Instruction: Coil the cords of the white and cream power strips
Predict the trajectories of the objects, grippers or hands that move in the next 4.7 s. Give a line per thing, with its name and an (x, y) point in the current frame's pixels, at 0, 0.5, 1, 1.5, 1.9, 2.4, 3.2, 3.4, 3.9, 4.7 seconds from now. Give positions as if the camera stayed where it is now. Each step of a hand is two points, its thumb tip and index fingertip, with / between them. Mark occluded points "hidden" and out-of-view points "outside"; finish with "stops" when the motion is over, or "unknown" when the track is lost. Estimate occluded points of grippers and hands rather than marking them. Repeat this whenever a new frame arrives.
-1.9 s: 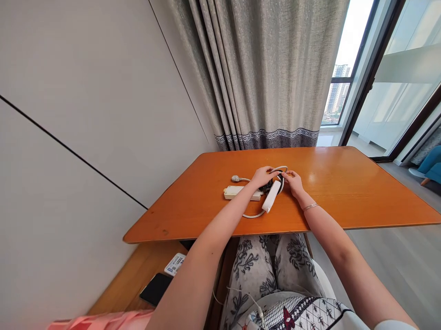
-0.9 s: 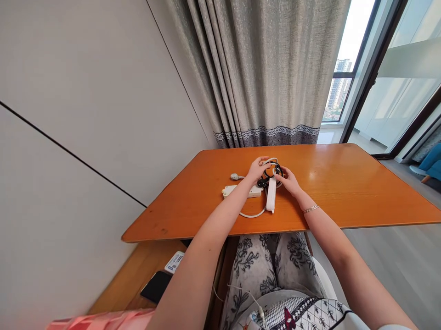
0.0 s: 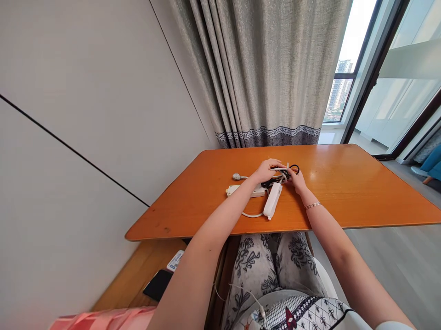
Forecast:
white power strip with white cord: (273, 200) (275, 200) (259, 181) (252, 163) (253, 165) (255, 161) stops
cream power strip with black cord: (246, 191) (242, 190) (234, 184) (240, 179) (240, 184) (236, 174) (251, 159) (253, 151) (234, 144) (226, 143)
left hand: (277, 173)/(285, 170) (287, 186)/(283, 158) (271, 176)/(266, 171) (256, 162)/(255, 161) (255, 177)/(253, 167) (249, 172)/(248, 159) (258, 152)/(249, 142) (257, 145)/(246, 135) (229, 132)/(218, 129) (218, 131)/(208, 129)
right hand: (286, 167)/(288, 169) (303, 145)/(302, 152) (307, 134)/(297, 133) (282, 169)/(284, 172) (263, 209)/(269, 208) (276, 153)/(273, 163) (274, 153)/(272, 151) (276, 156)/(276, 158) (301, 134)/(301, 137) (311, 148)/(314, 145)

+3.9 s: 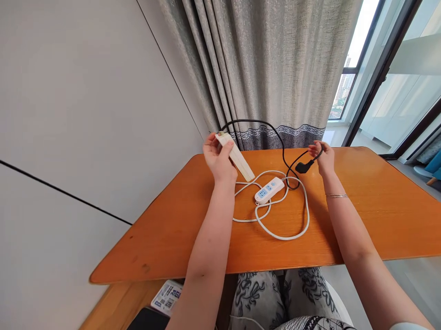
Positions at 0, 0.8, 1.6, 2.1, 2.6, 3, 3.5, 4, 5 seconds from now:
cream power strip with black cord: (236, 157) (225, 156) (259, 156) (213, 157) (220, 157) (254, 163) (282, 195) (263, 195) (271, 204)
left hand: (228, 140)/(214, 135) (214, 139)/(201, 136) (263, 161)/(264, 146) (207, 147)/(186, 144) (208, 146)/(191, 143) (253, 152)/(240, 139) (283, 184)/(281, 175) (254, 140)/(257, 146) (281, 154)/(285, 173)
right hand: (315, 140)/(314, 142) (324, 155)/(327, 151) (348, 127)/(334, 130) (361, 145)/(366, 143) (330, 144)/(330, 155) (292, 152)/(291, 139) (314, 135)/(317, 144) (285, 171)/(279, 168) (287, 158)/(285, 150)

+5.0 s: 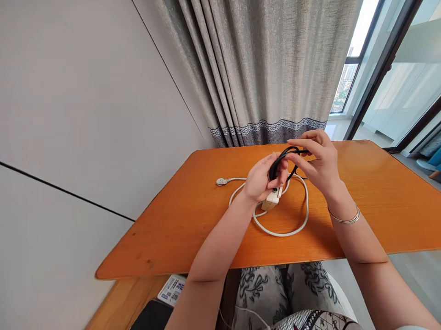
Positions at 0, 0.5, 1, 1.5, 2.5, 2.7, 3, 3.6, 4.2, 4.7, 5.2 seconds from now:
cream power strip with black cord: (271, 199) (275, 210) (266, 205) (261, 196) (264, 201) (266, 203) (265, 202) (265, 204) (269, 204) (248, 185) (262, 206)
left hand: (281, 147)/(285, 167) (271, 138)/(268, 170) (229, 131)/(233, 153) (225, 135)/(231, 155) (272, 149)/(274, 172) (277, 144)/(271, 173) (266, 141)/(266, 164) (268, 150)/(266, 167) (240, 136)/(244, 157) (205, 132)/(226, 150) (270, 149)/(270, 171)
right hand: (287, 151)/(285, 143) (290, 147)/(291, 159) (288, 150)/(281, 153) (296, 150)/(294, 150) (279, 170)/(270, 166) (283, 152)/(279, 148) (282, 157)/(272, 140) (286, 156)/(278, 153) (279, 153)/(271, 156) (283, 182)/(273, 173) (275, 173)/(275, 155)

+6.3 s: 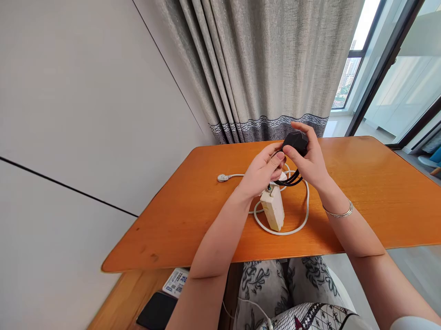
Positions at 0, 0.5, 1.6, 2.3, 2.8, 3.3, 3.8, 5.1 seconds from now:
cream power strip with black cord: (273, 208) (265, 194) (259, 189) (280, 147) (286, 148) (290, 149) (354, 144) (349, 156)
left hand: (290, 150)/(289, 149) (258, 124)/(253, 147) (190, 129)/(204, 129) (246, 124)/(248, 138) (265, 143)/(273, 146) (270, 145)/(278, 149) (269, 148)/(272, 148) (279, 172)/(273, 170)
right hand: (282, 147)/(288, 125) (282, 148)/(273, 147) (257, 208)/(249, 176) (279, 154)/(283, 141) (279, 149)/(277, 144) (285, 144)/(289, 140) (349, 141)/(361, 142) (353, 149)/(363, 151)

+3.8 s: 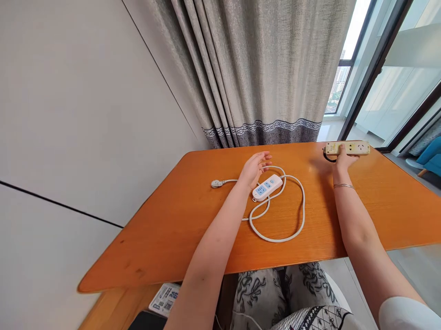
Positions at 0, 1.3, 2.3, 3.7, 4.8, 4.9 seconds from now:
white power strip with white cord: (267, 188) (267, 188) (239, 165) (255, 188) (276, 216) (274, 215)
cream power strip with black cord: (347, 148) (342, 160) stops
left hand: (264, 153)/(268, 154) (275, 177)/(268, 175) (231, 135)/(235, 144) (272, 157)/(274, 163) (271, 146)/(266, 172) (251, 137)/(253, 165)
right hand: (342, 145)/(353, 146) (346, 153)/(355, 155) (284, 152)/(286, 156) (273, 173)/(262, 169) (288, 151)/(282, 159) (293, 147)/(280, 157)

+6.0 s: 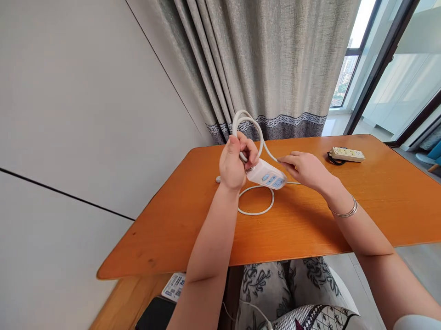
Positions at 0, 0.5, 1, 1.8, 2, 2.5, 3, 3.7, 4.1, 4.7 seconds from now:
white power strip with white cord: (266, 175) (268, 176) (275, 191) (274, 214) (282, 210) (285, 203) (273, 182) (265, 171) (264, 164) (269, 175)
left hand: (227, 119)/(239, 151) (253, 135)/(257, 151) (279, 151)/(276, 166) (294, 171)/(284, 184) (267, 138)/(265, 165) (266, 141)/(266, 164) (210, 120)/(231, 148) (231, 126)/(250, 144) (243, 139)/(253, 134) (276, 153)/(280, 147)
right hand: (282, 163)/(276, 162) (282, 176)/(279, 175) (277, 175)/(277, 168) (289, 170)/(290, 168) (300, 142)/(290, 154) (298, 137)/(296, 153) (272, 167)/(269, 150) (281, 169)/(269, 162) (285, 171)/(275, 156) (275, 186)/(267, 169)

